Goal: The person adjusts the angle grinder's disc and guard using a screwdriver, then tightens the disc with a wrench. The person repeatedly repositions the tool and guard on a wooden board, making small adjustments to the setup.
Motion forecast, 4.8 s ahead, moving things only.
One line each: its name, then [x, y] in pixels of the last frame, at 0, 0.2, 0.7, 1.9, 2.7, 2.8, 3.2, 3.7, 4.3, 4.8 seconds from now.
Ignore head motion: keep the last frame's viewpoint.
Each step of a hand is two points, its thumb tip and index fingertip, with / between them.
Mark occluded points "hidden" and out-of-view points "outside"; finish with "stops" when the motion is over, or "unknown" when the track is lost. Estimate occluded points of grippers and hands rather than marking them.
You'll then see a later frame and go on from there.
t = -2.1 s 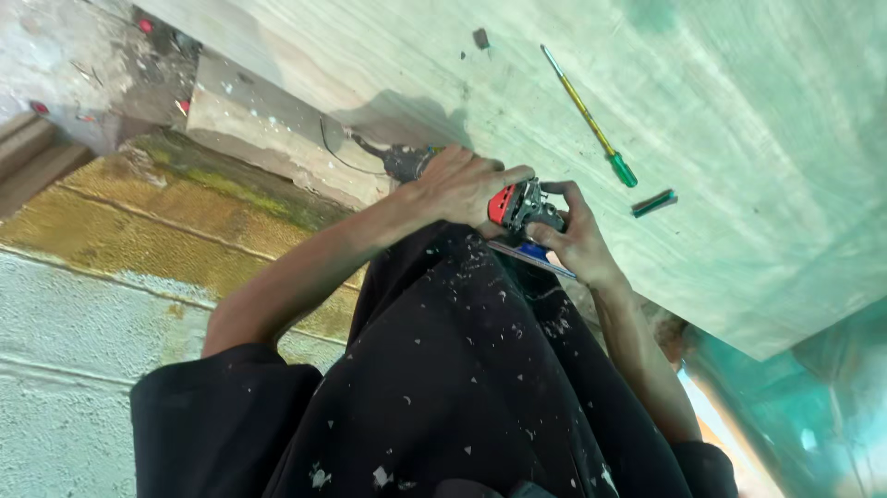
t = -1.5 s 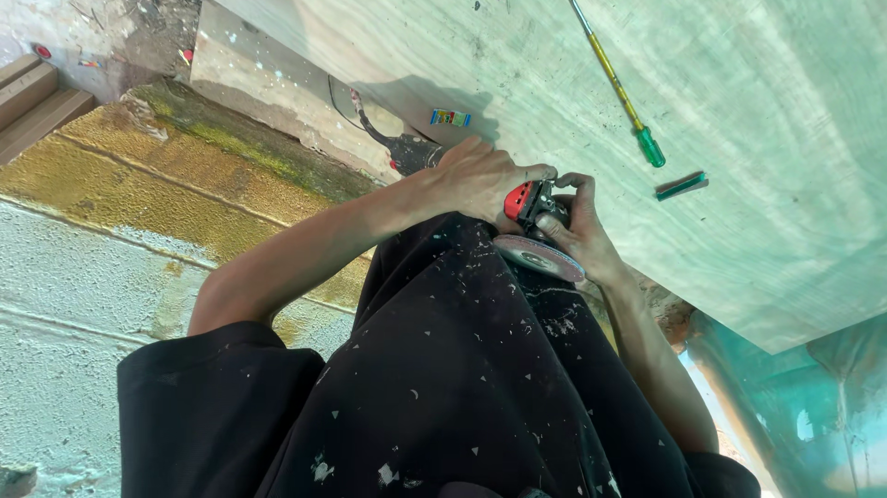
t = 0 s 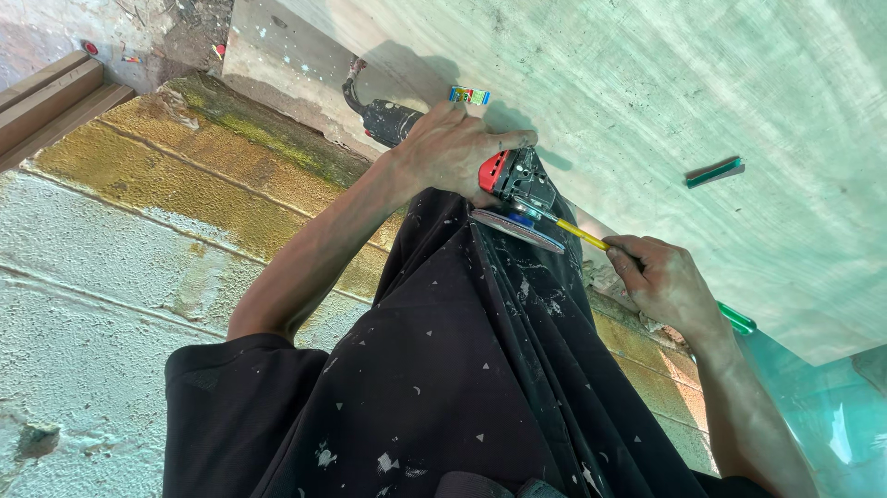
red and black angle grinder body: [453, 152] [453, 152] [461, 154] [506, 137] [504, 151] [499, 153] [503, 161] stops
grinder gear head with sanding disc: [521, 203] [522, 206] [529, 216] [579, 187] [577, 208] [574, 210] [567, 222] stops
yellow screwdriver with green handle: [642, 266] [621, 272] [673, 266] [675, 87] stops
left hand: [494, 224]/[528, 135] [493, 227]/[528, 139] [507, 228]/[544, 144] [538, 200]/[580, 110] [539, 218]/[574, 130] [537, 219]/[572, 132] [534, 217]/[568, 151] stops
right hand: [610, 254]/[606, 242] [609, 261]/[602, 268] [617, 249]/[632, 246] [560, 181]/[585, 124] [577, 191]/[586, 148] [584, 189]/[603, 149] [561, 223]/[570, 196] [564, 215]/[576, 195] [563, 219]/[572, 196] [568, 219]/[577, 201]

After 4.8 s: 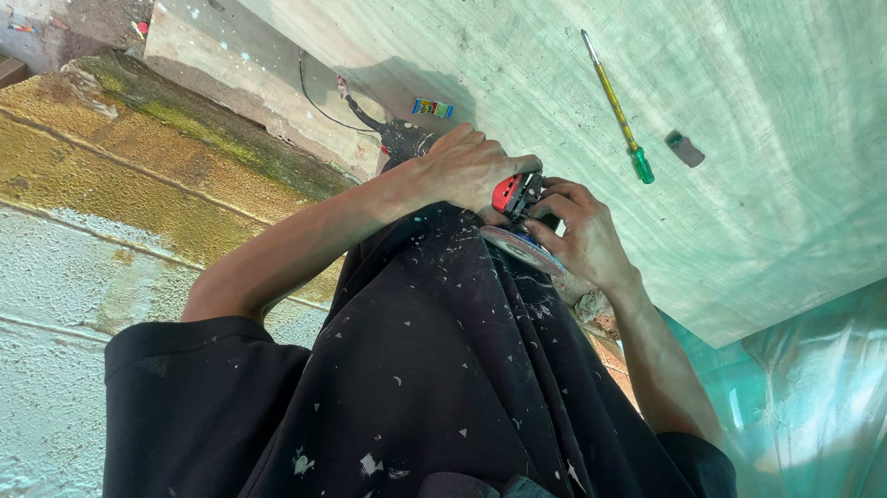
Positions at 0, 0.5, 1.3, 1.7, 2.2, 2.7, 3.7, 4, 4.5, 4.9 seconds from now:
red and black angle grinder body: [468, 172] [468, 168] [471, 137] [464, 140] [450, 178] [442, 203] [422, 209] [386, 200] [401, 197] [403, 204]
grinder gear head with sanding disc: [528, 231] [532, 222] [586, 116] [572, 89] [552, 121] [537, 131] [488, 129] [449, 126] [501, 134] [508, 152]
small dark screw: hidden hidden hidden hidden hidden [546, 193] [597, 117] stops
small dark screw: hidden hidden hidden hidden hidden hidden [698, 234] [686, 215] [878, 208] [878, 208]
left hand: [498, 231]/[530, 163] [497, 226]/[520, 155] [557, 114]/[525, 149] [540, 77]/[524, 130] [526, 126]/[512, 175] [508, 138]/[501, 186] [464, 140]/[476, 180] [435, 133]/[438, 161] [457, 146]/[452, 173] [463, 164]/[454, 183]
right hand: [527, 230]/[535, 214] [527, 204]/[539, 160] [587, 104]/[560, 113] [568, 139]/[558, 102] [552, 178]/[538, 131] [540, 194]/[545, 192] [529, 182]/[523, 170] [555, 162]/[551, 167] [526, 204]/[534, 184] [518, 219]/[519, 197]

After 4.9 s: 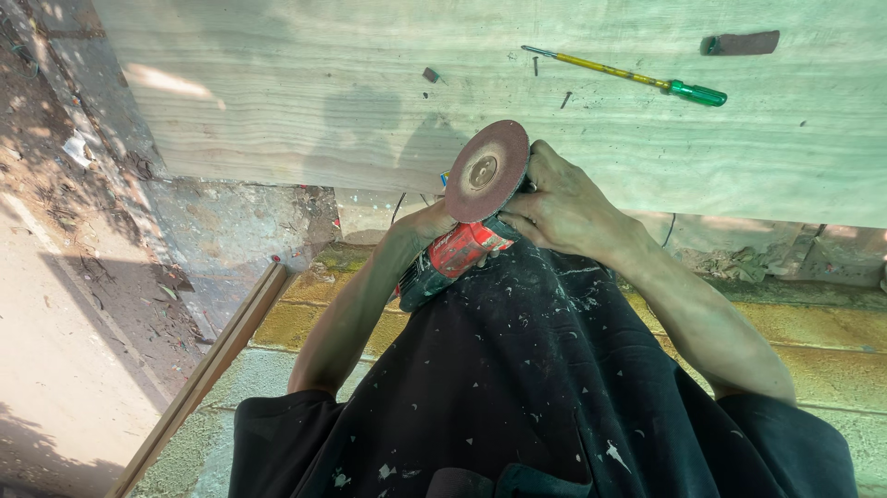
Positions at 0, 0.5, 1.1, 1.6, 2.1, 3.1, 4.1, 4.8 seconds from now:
grinder gear head with sanding disc: [492, 177] [496, 176] [505, 179] [508, 183] [505, 184] [516, 184] [536, 203] [537, 195]
left hand: [476, 205]/[491, 221] [485, 202]/[500, 229] [489, 208]/[500, 217] [492, 213]/[502, 219] [488, 216]/[487, 208] [498, 222]/[504, 211] [506, 232]/[517, 205] [513, 220]/[523, 208]
right hand: [507, 226]/[495, 209] [513, 218]/[505, 202] [521, 226]/[514, 205] [524, 230]/[511, 213] [520, 231]/[507, 207] [526, 244]/[512, 221] [520, 237]/[529, 196] [543, 236]/[535, 220]

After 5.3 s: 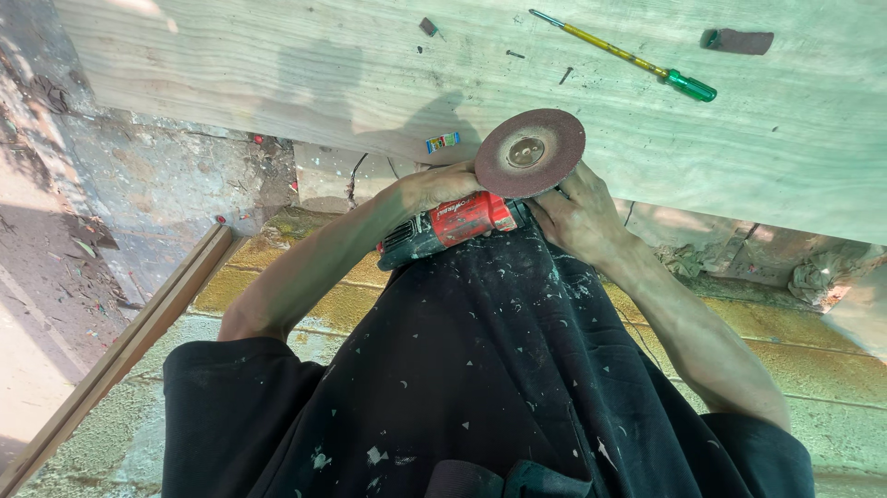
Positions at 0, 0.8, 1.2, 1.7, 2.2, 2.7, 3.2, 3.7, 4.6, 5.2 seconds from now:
red and black angle grinder body: [443, 225] [442, 226] [446, 221] [452, 210] [445, 193] [481, 127] [486, 154] [488, 166] [527, 162] [537, 138]
grinder gear head with sanding disc: [529, 160] [528, 156] [544, 150] [548, 131] [574, 95] [615, 95] [593, 82] [578, 103] outside outside
left hand: [503, 186]/[512, 177] [502, 183]/[508, 170] [506, 192]/[512, 173] [511, 177]/[514, 168] [491, 160]/[494, 151] [511, 135]/[517, 67] [555, 177]/[526, 82] [569, 197]/[544, 113] [544, 126]/[567, 15] [553, 61]/[555, 7]
right hand: [530, 205]/[522, 187] [531, 204]/[520, 180] [548, 185]/[549, 173] [573, 135]/[566, 125] [585, 76]/[584, 60] [638, 87]/[615, 77] [581, 108]/[606, 57] [557, 139]/[594, 77] [494, 184]/[525, 102] [504, 156]/[539, 112]

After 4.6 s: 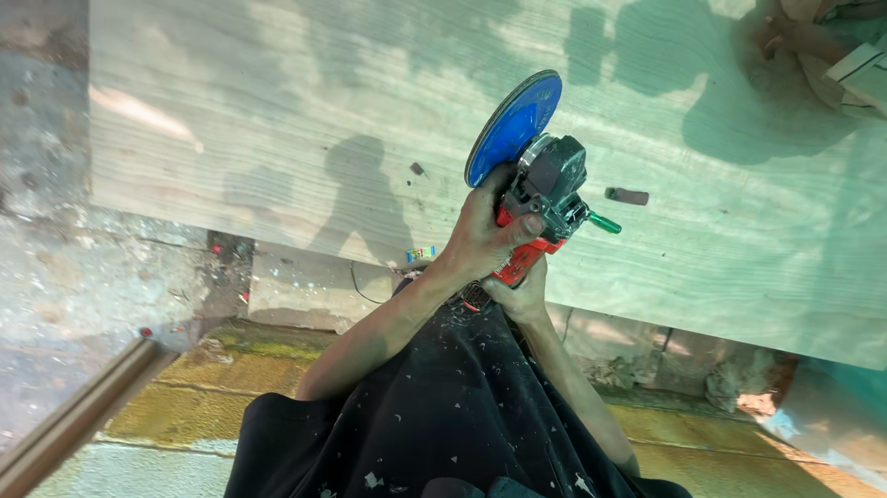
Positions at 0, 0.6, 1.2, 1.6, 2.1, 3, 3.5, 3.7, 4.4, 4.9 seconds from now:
red and black angle grinder body: [513, 260] [512, 246] [541, 270] [560, 269] [548, 279] [542, 318] [543, 355] [529, 368] [517, 368] [516, 368]
grinder gear head with sanding disc: [534, 152] [512, 150] [561, 180] [598, 171] [599, 190] [587, 232] [627, 308] [609, 320] [598, 315] [607, 317]
left hand: [538, 229]/[537, 168] [529, 194]/[522, 163] [585, 224]/[563, 188] [587, 165]/[570, 77] [598, 210]/[638, 132] [576, 293]/[582, 250] [615, 367]/[593, 308] [588, 371]/[569, 326] [588, 381]/[560, 332] [592, 382]/[560, 337]
right hand: [485, 278]/[503, 221] [487, 259]/[510, 229] [531, 239]/[590, 200] [572, 247]/[615, 196] [556, 262]/[606, 214] [543, 320]/[604, 277] [603, 363]/[644, 293] [599, 372]/[628, 322] [591, 375]/[623, 326] [597, 377]/[609, 348]

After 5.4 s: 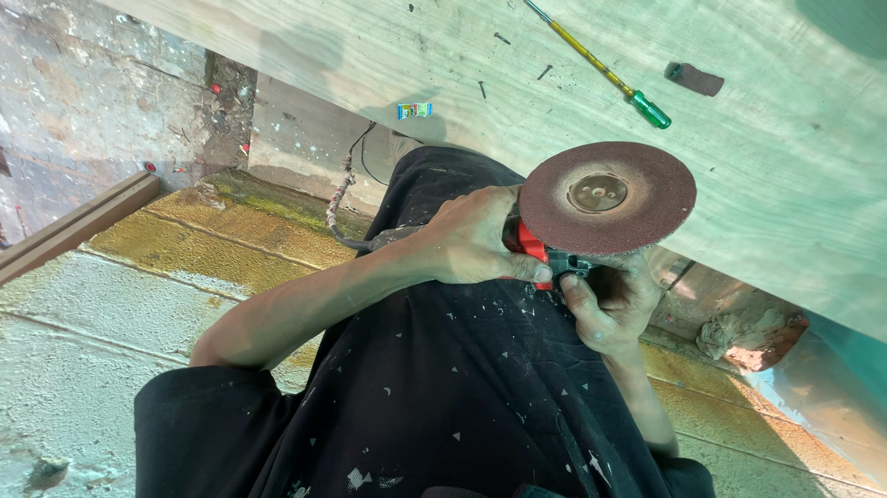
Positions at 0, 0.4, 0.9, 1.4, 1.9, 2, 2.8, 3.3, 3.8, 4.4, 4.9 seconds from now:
red and black angle grinder body: [478, 246] [469, 244] [453, 253] [390, 249] [418, 235] [429, 238] [443, 242] [451, 238] [452, 232] [446, 223] [443, 219]
grinder gear head with sanding disc: [603, 210] [584, 212] [535, 192] [417, 163] [482, 150] [497, 157] [521, 168] [530, 170] [532, 165] [543, 172] [536, 164]
yellow screwdriver with green handle: [599, 65] [599, 65] [599, 65] [597, 70] [735, 134] [735, 132] [757, 139] [764, 133] [760, 153] [749, 172] [746, 189]
left hand: [549, 285]/[546, 217] [544, 285]/[536, 219] [509, 254]/[515, 203] [422, 225]/[416, 189] [473, 220]/[477, 164] [483, 229]/[485, 180] [505, 241]/[504, 191] [511, 238]/[509, 189] [512, 238]/[504, 195] [508, 253]/[496, 188] [508, 243]/[499, 190]
right hand: [569, 278]/[586, 250] [555, 274]/[567, 252] [642, 179]/[643, 159] [589, 20]/[582, 27] [692, 149]/[705, 126] [660, 152]/[672, 142] [683, 167]/[697, 151] [681, 160]/[696, 149] [667, 173]/[668, 166] [667, 197]/[666, 187] [646, 188]/[668, 179]

